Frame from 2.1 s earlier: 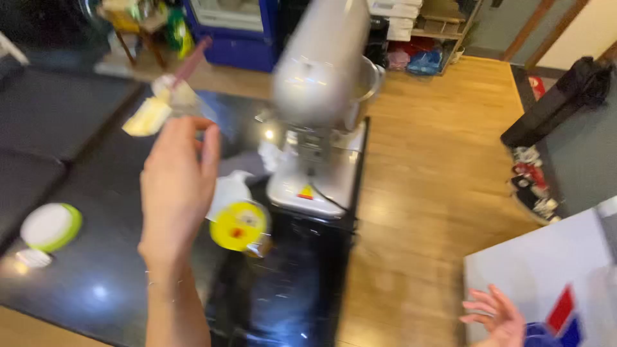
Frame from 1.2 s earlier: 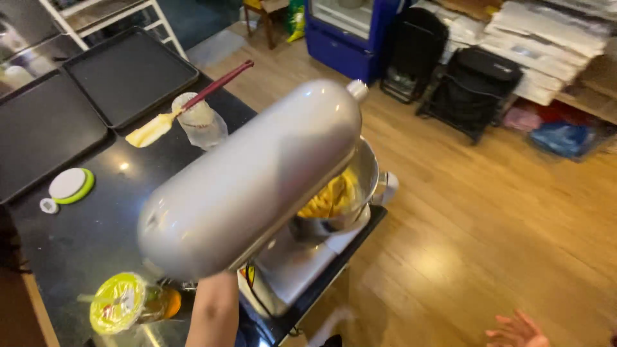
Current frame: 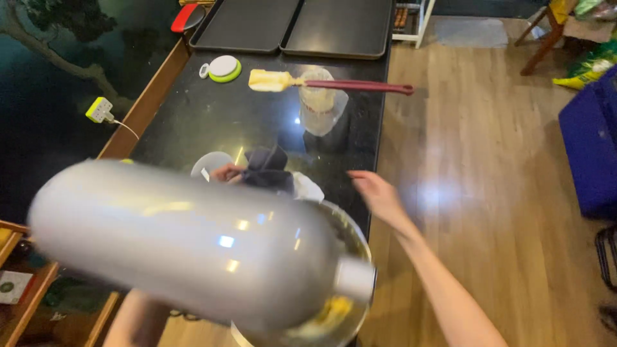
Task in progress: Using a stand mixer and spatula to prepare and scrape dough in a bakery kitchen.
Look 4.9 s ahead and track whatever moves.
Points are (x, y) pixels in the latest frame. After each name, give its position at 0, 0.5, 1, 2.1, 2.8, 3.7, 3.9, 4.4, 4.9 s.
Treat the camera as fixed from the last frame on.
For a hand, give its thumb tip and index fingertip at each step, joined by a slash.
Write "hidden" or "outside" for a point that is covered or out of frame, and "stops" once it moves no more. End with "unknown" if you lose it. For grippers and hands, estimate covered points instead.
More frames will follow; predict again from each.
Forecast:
dark gray cloth: (266, 170) (265, 167) (346, 165) (328, 165) (335, 199) (351, 186) (331, 188) (273, 190) (273, 190)
crumpled white tissue: (307, 188) (307, 188) (307, 188) (210, 196) (218, 188) stops
left hand: (237, 186)/(243, 179) (235, 249)/(237, 239) unknown
right hand: (358, 188)/(352, 175) (274, 171)/(271, 157) (349, 189)/(350, 171) (334, 168)/(328, 166) (334, 197)/(335, 204) (360, 185)/(351, 183) (338, 191)/(332, 191) (300, 177)/(291, 164) (200, 215)/(187, 210)

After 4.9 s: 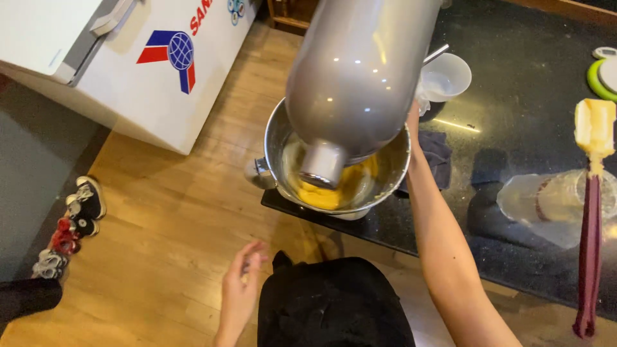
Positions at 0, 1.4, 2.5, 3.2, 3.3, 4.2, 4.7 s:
left hand: (257, 256)/(259, 242) (229, 140)/(253, 161) (232, 139)/(256, 160) (233, 142)/(254, 164) (231, 142)/(254, 163) (230, 149)/(251, 166) (230, 148)/(252, 166)
right hand: (388, 92)/(391, 80) (409, 163)/(418, 156) (414, 152)/(411, 147) (400, 111)/(392, 109) (410, 124)/(396, 123) (382, 91)/(378, 96) (373, 99)/(380, 83)

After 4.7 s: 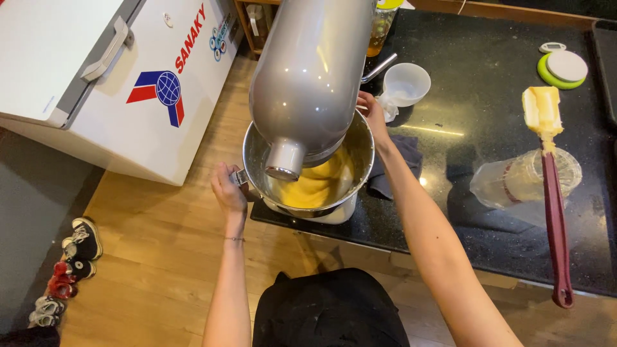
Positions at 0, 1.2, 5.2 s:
spatula with maroon handle: (552, 193) (552, 193) (411, 217)
left hand: (218, 163)/(240, 179) (217, 164)/(238, 182) (251, 190)/(241, 175)
right hand: (347, 107)/(352, 93) (346, 107)/(350, 95) (434, 231)/(431, 240)

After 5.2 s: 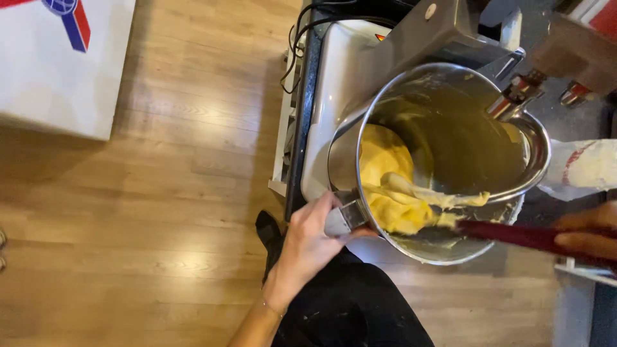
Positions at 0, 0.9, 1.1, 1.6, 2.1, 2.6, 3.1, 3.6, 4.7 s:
spatula with maroon handle: (521, 234) (384, 217) (398, 230) (470, 286) (541, 287) (614, 182) (537, 193) (513, 147) (606, 193)
silver stand mixer tilt head: (578, 48) (578, 48) (578, 48) (578, 48) (578, 48) (578, 48) (578, 48) (578, 48) outside
metal dough hook: (530, 164) (530, 164) (530, 164) (519, 123) (490, 144) (438, 135) (421, 138) (421, 138) hidden
left hand: (368, 233)/(342, 208) (358, 234)/(338, 219) (353, 235)/(341, 210) (536, 170)/(511, 176) (486, 173)/(464, 151) (433, 162)/(437, 118) (446, 177)/(413, 84) (343, 220)/(325, 181) unknown
right hand: (553, 253)/(537, 255) (382, 237)/(372, 229) (390, 234)/(384, 235) (477, 336)/(449, 306) (543, 325)/(499, 293) (588, 198)/(538, 202) outside/(560, 214) (586, 188)/(577, 169) (602, 203)/(581, 206)

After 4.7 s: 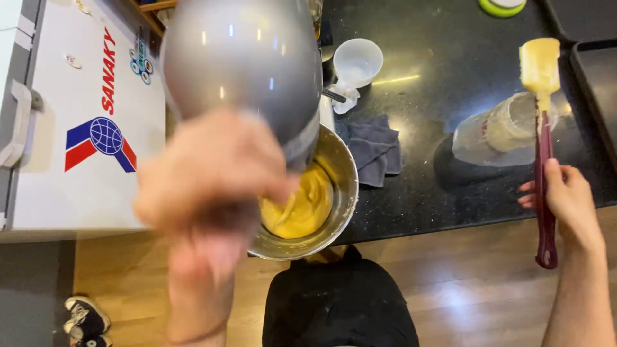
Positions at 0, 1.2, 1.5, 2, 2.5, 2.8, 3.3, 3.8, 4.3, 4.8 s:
silver stand mixer tilt head: (243, 87) (242, 84) (241, 83) (233, 129) (260, 149) stops
right hand: (551, 161)/(540, 169) (335, 41)/(321, 72) (303, 101)/(303, 89) (305, 83)/(312, 107) (366, 152)/(369, 151) (367, 174)/(375, 161) (365, 182)/(379, 168) (369, 181)/(390, 168) (367, 184)/(373, 173) (365, 187)/(368, 181)

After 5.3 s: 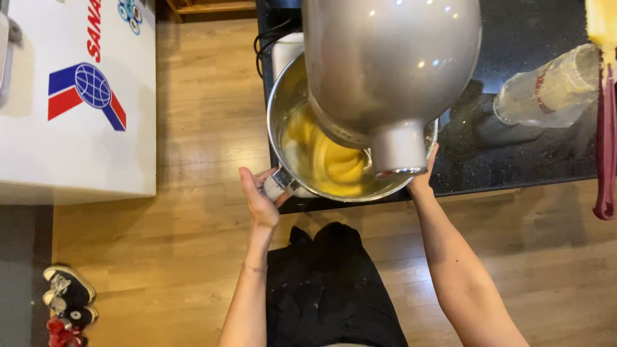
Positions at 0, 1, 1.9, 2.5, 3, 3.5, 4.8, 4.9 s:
left hand: (241, 173)/(282, 172) (212, 194)/(258, 183) (224, 192)/(268, 196) (223, 186)/(268, 191) (225, 190)/(266, 191) (225, 194)/(267, 195) (207, 197)/(254, 195) (208, 198)/(255, 193)
right hand: (403, 148)/(417, 138) (408, 136)/(411, 126) (409, 136)/(413, 127) (410, 138)/(414, 127) (410, 141)/(415, 128) (411, 140)/(416, 127) (416, 136)/(417, 128) (418, 136)/(418, 128)

